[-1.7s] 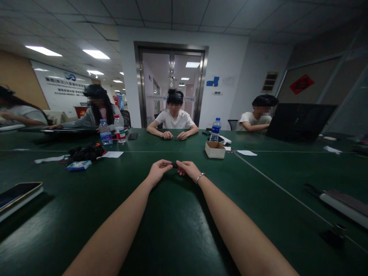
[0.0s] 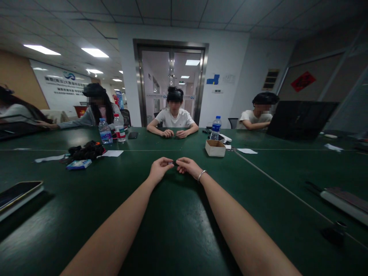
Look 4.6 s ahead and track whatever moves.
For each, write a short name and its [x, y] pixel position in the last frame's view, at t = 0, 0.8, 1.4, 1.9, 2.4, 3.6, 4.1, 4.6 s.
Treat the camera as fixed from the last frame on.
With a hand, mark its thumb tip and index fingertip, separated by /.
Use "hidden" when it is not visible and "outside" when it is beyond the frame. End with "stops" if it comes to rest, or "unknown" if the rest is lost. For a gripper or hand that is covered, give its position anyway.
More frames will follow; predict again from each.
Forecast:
left hand: [175, 166]/[172, 162] [176, 168]/[170, 164] [175, 167]/[170, 164] [175, 167]/[169, 164] [175, 166]/[169, 163] [173, 162]/[170, 172] [174, 162]/[173, 168] [174, 164]/[173, 165]

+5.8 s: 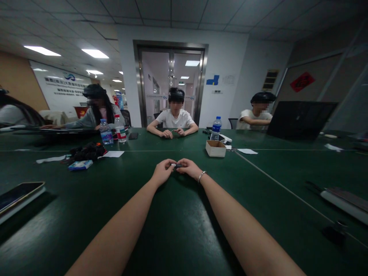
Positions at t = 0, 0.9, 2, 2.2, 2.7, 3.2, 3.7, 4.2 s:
left hand: [174, 166]/[177, 164] [172, 165]/[176, 162] [173, 165]/[175, 159] [174, 163]/[174, 160] [174, 163]/[172, 163] [173, 161]/[170, 158] [173, 163]/[174, 159] [174, 163]/[173, 161]

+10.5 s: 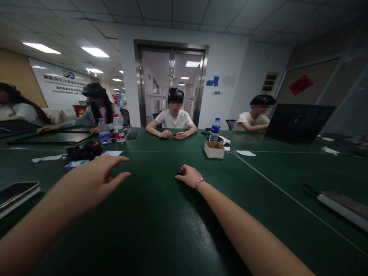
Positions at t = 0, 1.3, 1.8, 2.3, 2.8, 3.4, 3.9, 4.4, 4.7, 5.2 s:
small black USB stick: [181, 171] [177, 168] stops
left hand: [136, 175]/[135, 164] [173, 168]/[173, 166] [171, 166]/[171, 165] [171, 165]/[171, 165] [172, 164]/[170, 167] [172, 164]/[171, 165] [170, 162]/[169, 163] [173, 164]/[171, 167] [173, 164]/[172, 168] [174, 168]/[171, 163]
right hand: [176, 177]/[181, 173] [174, 172]/[174, 167] [175, 171]/[175, 166] [175, 171]/[175, 165] [175, 171]/[175, 165] [177, 167]/[177, 163] stops

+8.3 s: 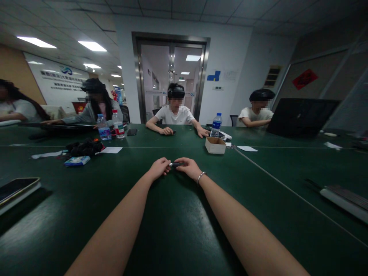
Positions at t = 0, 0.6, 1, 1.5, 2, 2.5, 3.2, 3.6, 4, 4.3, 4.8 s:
left hand: [171, 159]/[170, 165] [173, 161]/[171, 166] [172, 161]/[171, 165] [172, 160]/[171, 166] [172, 160]/[171, 167] [173, 160]/[171, 165] [172, 161]/[172, 161] [173, 166]/[172, 163] [173, 162]/[171, 164] [173, 160]/[170, 166] [177, 163]/[178, 160]
right hand: [176, 169]/[175, 162] [176, 169]/[175, 162] [176, 169]/[174, 162] [176, 169]/[175, 162] [176, 169]/[174, 162] [176, 169]/[174, 162] [176, 169]/[174, 162] [176, 169]/[174, 163] [176, 169]/[174, 162] [174, 170]/[174, 163] [174, 169]/[178, 169]

